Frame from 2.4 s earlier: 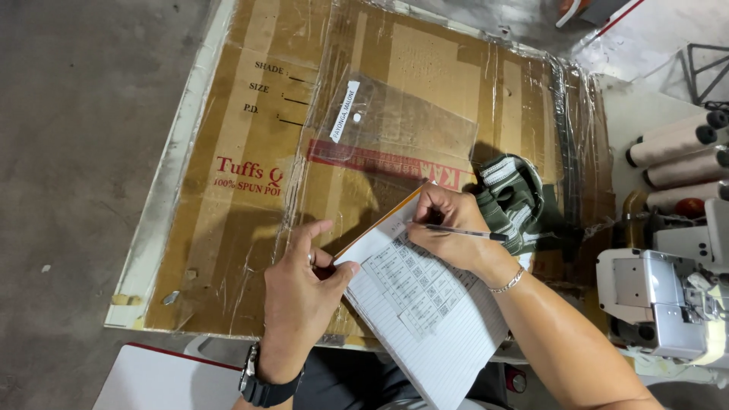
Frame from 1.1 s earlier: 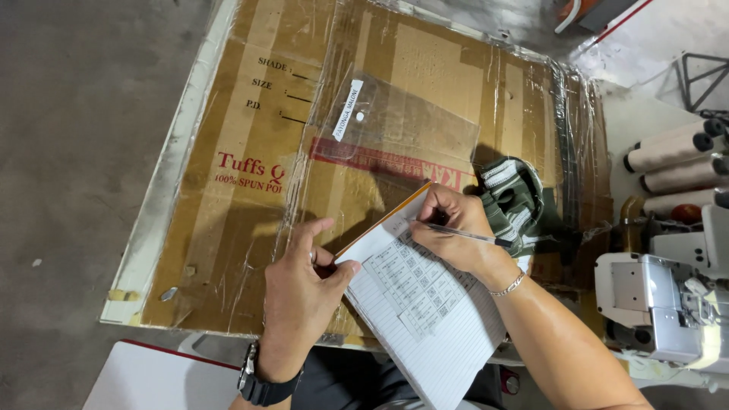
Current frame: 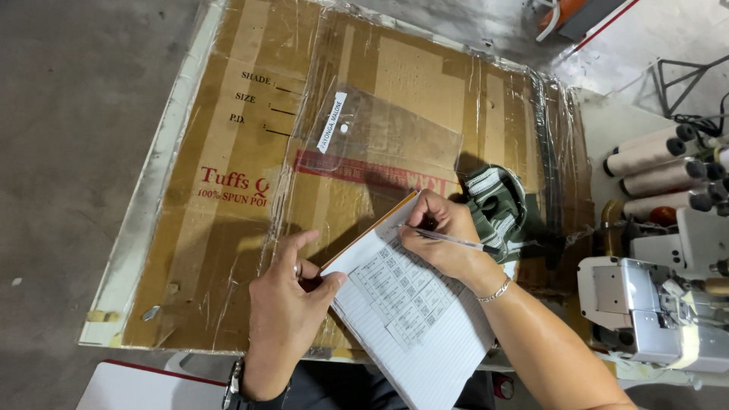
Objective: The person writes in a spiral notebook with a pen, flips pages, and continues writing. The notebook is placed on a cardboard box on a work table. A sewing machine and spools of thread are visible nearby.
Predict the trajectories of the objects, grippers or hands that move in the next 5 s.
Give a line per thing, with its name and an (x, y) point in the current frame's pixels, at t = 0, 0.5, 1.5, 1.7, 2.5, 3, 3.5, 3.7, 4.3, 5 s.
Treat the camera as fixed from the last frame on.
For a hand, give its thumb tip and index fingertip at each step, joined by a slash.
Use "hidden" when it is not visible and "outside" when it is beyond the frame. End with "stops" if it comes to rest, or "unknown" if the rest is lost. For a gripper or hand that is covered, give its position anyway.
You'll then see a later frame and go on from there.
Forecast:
spiral notebook: (410, 305) (409, 307) (410, 305) (410, 305) (412, 301) (416, 308) (427, 332) (427, 333) (507, 263) (389, 303)
clear ballpoint pen: (451, 239) (450, 240) (453, 238) (451, 238) (507, 233) (525, 316) (528, 323) (534, 333) outside (443, 325)
left hand: (342, 280)/(318, 236) (341, 280)/(317, 235) (341, 280)/(316, 236) (341, 280)/(316, 236) (340, 281)/(315, 237) (341, 281)/(314, 236) (341, 278)/(313, 236) (339, 279)/(315, 237) (349, 344)/(328, 265) (304, 294)/(287, 239)
right hand: (401, 228)/(419, 228) (400, 230)/(419, 231) (404, 226)/(423, 228) (402, 228)/(421, 228) (462, 209)/(473, 211) (498, 288)/(485, 277) (485, 314)/(472, 309) (474, 325)/(466, 314) (563, 355)/(585, 352) (408, 317)/(379, 311)

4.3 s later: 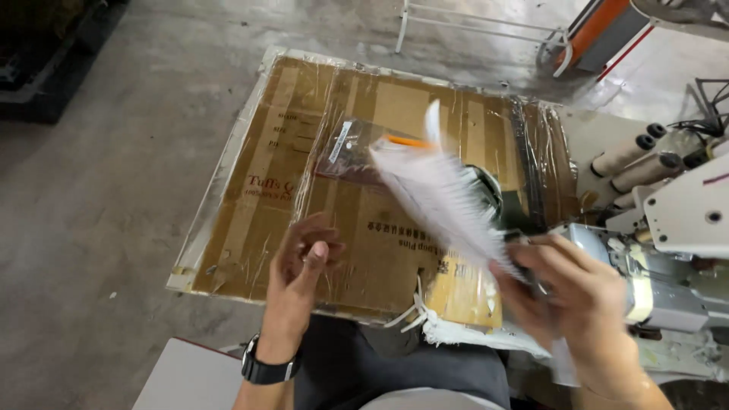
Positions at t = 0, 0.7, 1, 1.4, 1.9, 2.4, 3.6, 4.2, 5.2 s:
spiral notebook: (442, 205) (378, 261) (375, 270) (373, 269) (369, 265) stops
clear ballpoint pen: (552, 325) (408, 261) (388, 198) (391, 208) (398, 220) (392, 221) (389, 227) (395, 221) (393, 220)
left hand: (326, 245)/(323, 215) (315, 253)/(305, 217) (309, 253)/(308, 230) (310, 258)/(292, 224) (310, 249)/(293, 215) stops
right hand: (489, 270)/(501, 263) (378, 251)/(366, 259) (352, 199)/(346, 195) (352, 196)/(348, 200) (360, 223)/(360, 215) (355, 225)/(361, 218) (355, 229)/(363, 223) (358, 222)/(366, 216) (358, 223)/(367, 217)

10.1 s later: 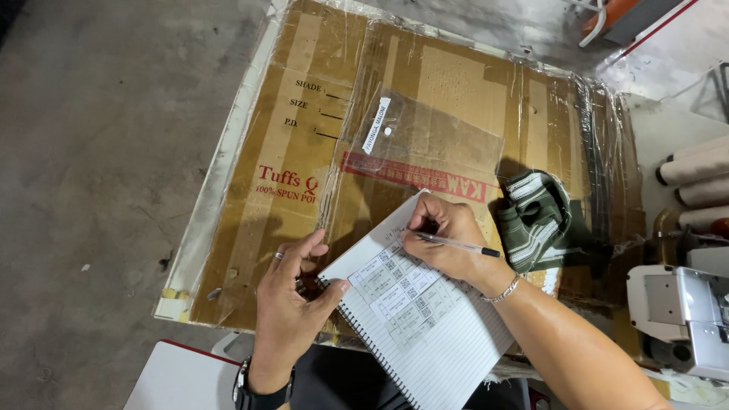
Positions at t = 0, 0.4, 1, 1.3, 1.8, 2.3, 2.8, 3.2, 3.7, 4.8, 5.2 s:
spiral notebook: (418, 303) (418, 305) (416, 306) (417, 305) (430, 308) (423, 313) (434, 316) (437, 318) (440, 318) (428, 322) (429, 324)
clear ballpoint pen: (450, 241) (450, 243) (450, 241) (478, 225) (560, 325) (513, 387) outside (516, 409) (508, 394) (515, 401) (525, 403)
left hand: (344, 283)/(320, 231) (343, 284)/(320, 232) (342, 283)/(318, 232) (344, 283)/(318, 231) (343, 286)/(314, 236) (369, 377)/(328, 325) (389, 380)/(334, 328) (385, 385)/(328, 331) (397, 389)/(340, 335) (405, 389)/(344, 336) (406, 391)/(344, 340)
right hand: (404, 233)/(419, 232) (404, 234)/(419, 232) (406, 234)/(419, 233) (423, 217)/(441, 221) (513, 290)/(502, 274) (474, 385)/(494, 323) outside/(478, 351) outside/(474, 359) outside/(478, 348) outside/(486, 344) (489, 402)/(487, 351)

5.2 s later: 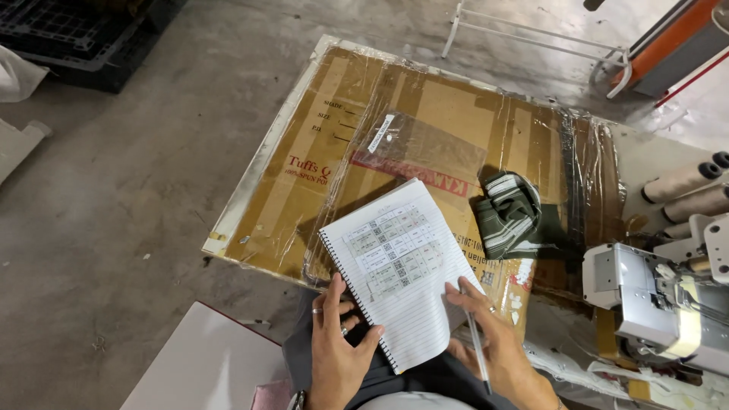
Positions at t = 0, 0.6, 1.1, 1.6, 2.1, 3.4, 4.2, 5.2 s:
spiral notebook: (402, 273) (391, 275) (354, 301) (363, 302) (435, 257) (401, 277) (399, 272) (396, 270)
clear ballpoint pen: (476, 344) (412, 370) (410, 363) (446, 359) (562, 329) (425, 212) (433, 228) (429, 229)
left hand: (380, 330)/(333, 276) (282, 287)/(303, 268) (249, 310)/(243, 290) (254, 302)/(246, 286) (361, 268)/(346, 257) (350, 248)/(337, 215) stops
right hand: (446, 342)/(449, 300) (385, 378)/(371, 323) (379, 386)/(371, 339) (427, 343)/(412, 313) (500, 280)/(487, 260) (389, 211)/(381, 208) (393, 226)/(402, 221) (390, 227)/(401, 222)

